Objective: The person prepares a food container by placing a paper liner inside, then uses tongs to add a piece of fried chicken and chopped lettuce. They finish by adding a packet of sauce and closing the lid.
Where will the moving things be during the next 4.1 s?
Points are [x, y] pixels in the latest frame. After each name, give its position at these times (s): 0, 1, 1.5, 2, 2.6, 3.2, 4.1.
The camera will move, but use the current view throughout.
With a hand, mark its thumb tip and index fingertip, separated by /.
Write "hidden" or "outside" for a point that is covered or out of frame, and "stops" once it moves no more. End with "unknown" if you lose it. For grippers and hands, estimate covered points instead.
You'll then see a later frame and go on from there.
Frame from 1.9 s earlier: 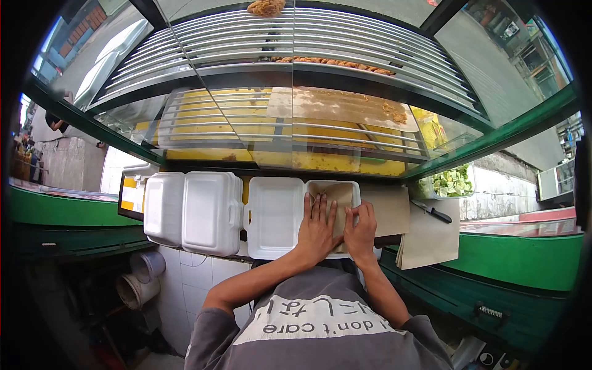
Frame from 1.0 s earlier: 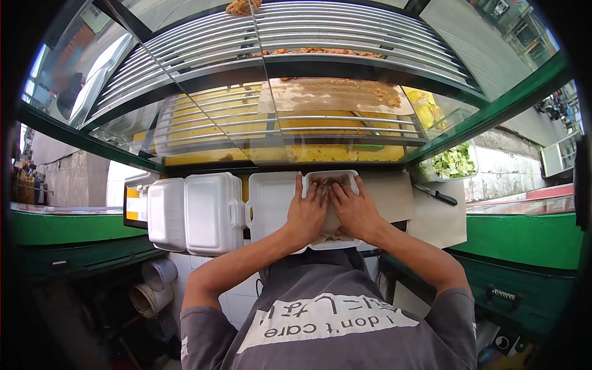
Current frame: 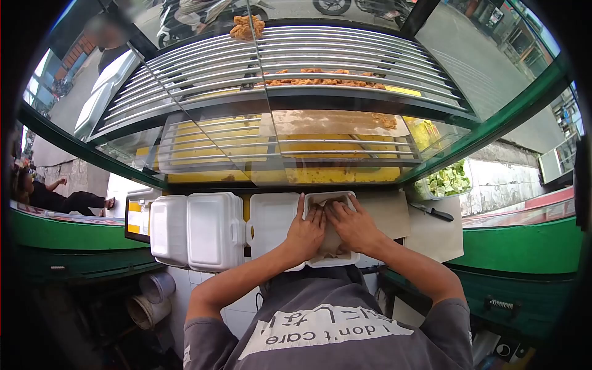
white foam clamshell container: [302, 228] [305, 231] [331, 237] [258, 237] [237, 231] [235, 229] [232, 234]
brown paper liner: [330, 230] [331, 227] [357, 231] [291, 235] [266, 231] [264, 229] [253, 232]
sliding glass panel: [350, 106] [350, 106] [350, 106] [350, 106] [350, 106] [222, 108] [213, 122]
left hand: [316, 236]/[320, 210] [322, 262]/[322, 235] [310, 305]/[303, 293] [277, 276]/[278, 262] [248, 264]/[253, 250] [226, 260]/[243, 242] [229, 263]/[241, 245]
right hand: [340, 246]/[330, 209] [341, 237]/[343, 206] [376, 227]/[373, 218] [341, 228]/[348, 200] [412, 179]/[440, 141] [312, 194]/[328, 138] [258, 281]/[237, 256]

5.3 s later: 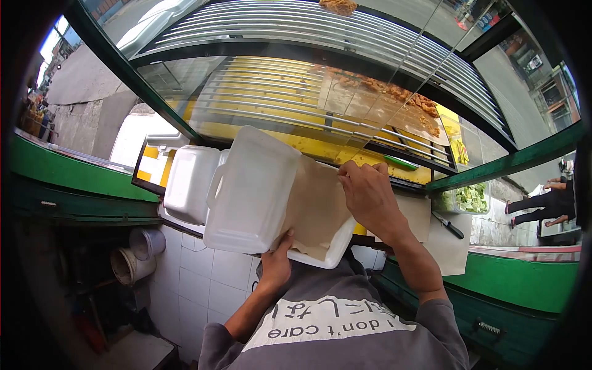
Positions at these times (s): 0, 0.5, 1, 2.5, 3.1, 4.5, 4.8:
white foam clamshell container: [285, 202] [293, 198] [294, 202] [273, 203] [281, 209] [272, 208] [277, 207]
brown paper liner: [316, 205] [318, 209] [318, 209] [305, 205] [312, 212] [302, 208] [307, 208]
metal tongs with green grips: [390, 154] [390, 154] [390, 154] [425, 202] [418, 108] [421, 111] [426, 115]
left hand: [291, 234]/[288, 224] [299, 235]/[291, 220] [295, 241]/[299, 233] [288, 234]/[288, 228] [293, 242]/[294, 237] [285, 239]/[285, 232] [289, 239]/[287, 231]
right hand: [341, 181]/[343, 177] [338, 193]/[342, 185] [310, 233]/[315, 193] [439, 239]/[448, 223] [424, 121]/[434, 127] [423, 92]/[435, 89] [430, 109]/[428, 127]

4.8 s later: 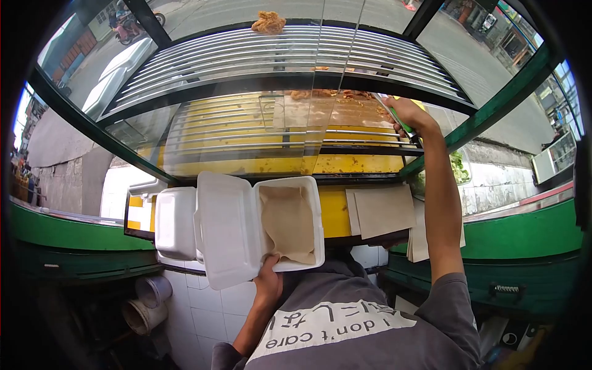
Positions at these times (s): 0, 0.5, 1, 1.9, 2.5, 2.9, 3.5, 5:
white foam clamshell container: [258, 228] [265, 223] [267, 225] [278, 221] [287, 220] [280, 218] [276, 230] [294, 228]
brown paper liner: [287, 223] [293, 221] [295, 222] [305, 217] [315, 214] [307, 218] [306, 230] [323, 234]
metal tongs with green grips: [384, 105] [387, 109] [369, 101] [398, 190] [363, 229] [369, 217] [194, 183] [365, 145]
long piece of fried chicken: hidden hidden hidden [350, 149] [312, 209] [307, 216] [308, 224] [324, 232]
sliding glass panel: [229, 100] [229, 100] [229, 100] [229, 100] [229, 100] [229, 100] [229, 100] [346, 102]
left hand: [276, 256]/[273, 249] [280, 254]/[279, 248] [281, 254]/[281, 248] [297, 253]/[293, 245] [303, 258]/[303, 242] [278, 238]/[286, 234] [270, 248]/[283, 240] [295, 263]/[305, 247]
right hand: [382, 98]/[385, 116] [397, 127]/[410, 108] [380, 111]/[387, 95] [418, 226]/[408, 219] [390, 262]/[388, 251] [400, 248]/[402, 229] [236, 170]/[224, 131] [414, 166]/[422, 130]

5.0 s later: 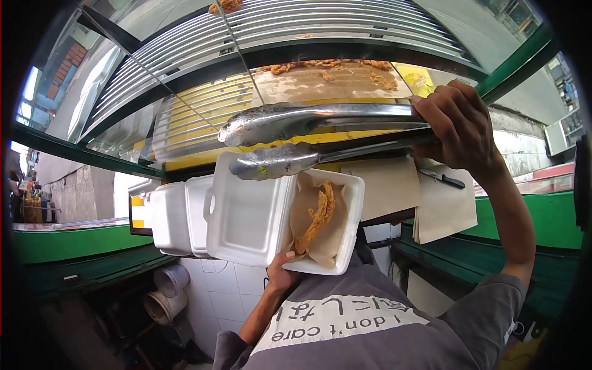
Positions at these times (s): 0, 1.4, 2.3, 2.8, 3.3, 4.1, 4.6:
white foam clamshell container: [287, 216] [362, 204] [369, 203] [370, 203] [362, 205] [380, 202] [381, 200]
brown paper liner: [318, 220] [389, 204] [394, 202] [396, 202] [388, 204] [404, 201] [404, 199]
metal tongs with green grips: [333, 132] [492, 155] [498, 179] [504, 156] [492, 183] [501, 148] [486, 198]
long piece of fried chicken: [319, 217] [390, 201] [395, 200] [396, 200] [390, 200] [404, 198] [405, 198]
sliding glass panel: [324, 74] [383, 81] stops
left hand: [289, 253]/[300, 234] [378, 242]/[375, 224] [385, 235]/[384, 227] [385, 237]/[386, 220] [375, 240]/[375, 231] [391, 232]/[397, 219] [394, 230]/[394, 217]
right hand: [409, 149]/[416, 104] [507, 175]/[509, 160] [519, 202]/[518, 180] [523, 170]/[525, 157] [519, 196]/[515, 179] [522, 161]/[521, 146] [515, 202]/[510, 184]

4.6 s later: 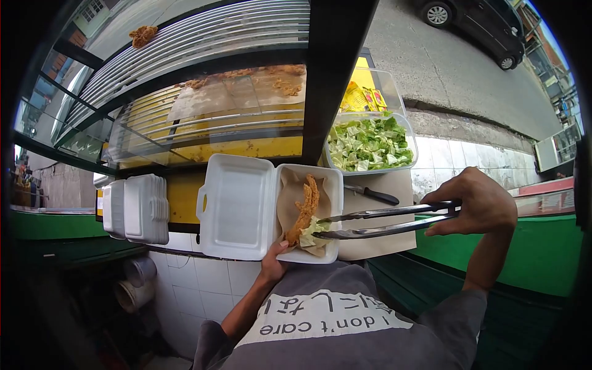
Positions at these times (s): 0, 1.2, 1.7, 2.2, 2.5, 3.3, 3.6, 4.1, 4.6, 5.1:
metal tongs with green grips: [387, 221] [406, 153] [409, 148] [413, 151] [397, 199] [396, 205] [418, 159] [417, 154] [408, 158] [396, 155]
long piece of fried chicken: [306, 210] [298, 206] [298, 205] [300, 204] stops
left hand: [283, 242]/[295, 229] [275, 239]/[289, 223] [274, 238]/[291, 225] [276, 236]/[291, 224] [275, 235]/[291, 223] stops
right hand: [436, 232]/[431, 206] [448, 172]/[446, 148] [447, 170]/[447, 148] [454, 169]/[454, 149] [446, 211]/[442, 183] [442, 219]/[438, 193] [453, 186]/[456, 161] [450, 178]/[455, 157] [445, 180]/[445, 156] [432, 175]/[432, 153]

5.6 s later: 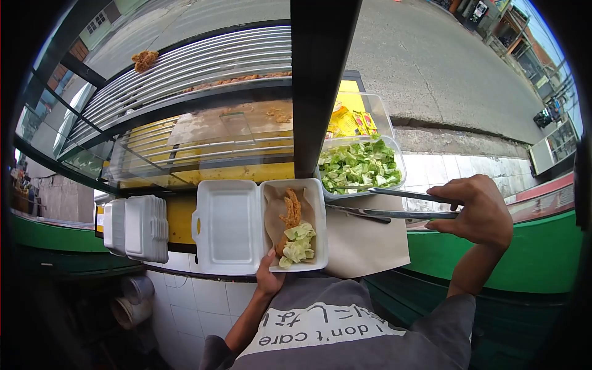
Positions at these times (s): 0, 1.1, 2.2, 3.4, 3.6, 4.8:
metal tongs with green grips: [398, 203] [409, 178] [367, 229] [398, 179] [383, 213] [386, 179]
right hand: [436, 228]/[435, 194] [454, 188]/[451, 176] [407, 237]/[401, 213] [445, 184]/[446, 171] [434, 217]/[431, 190] [430, 185]/[428, 171]

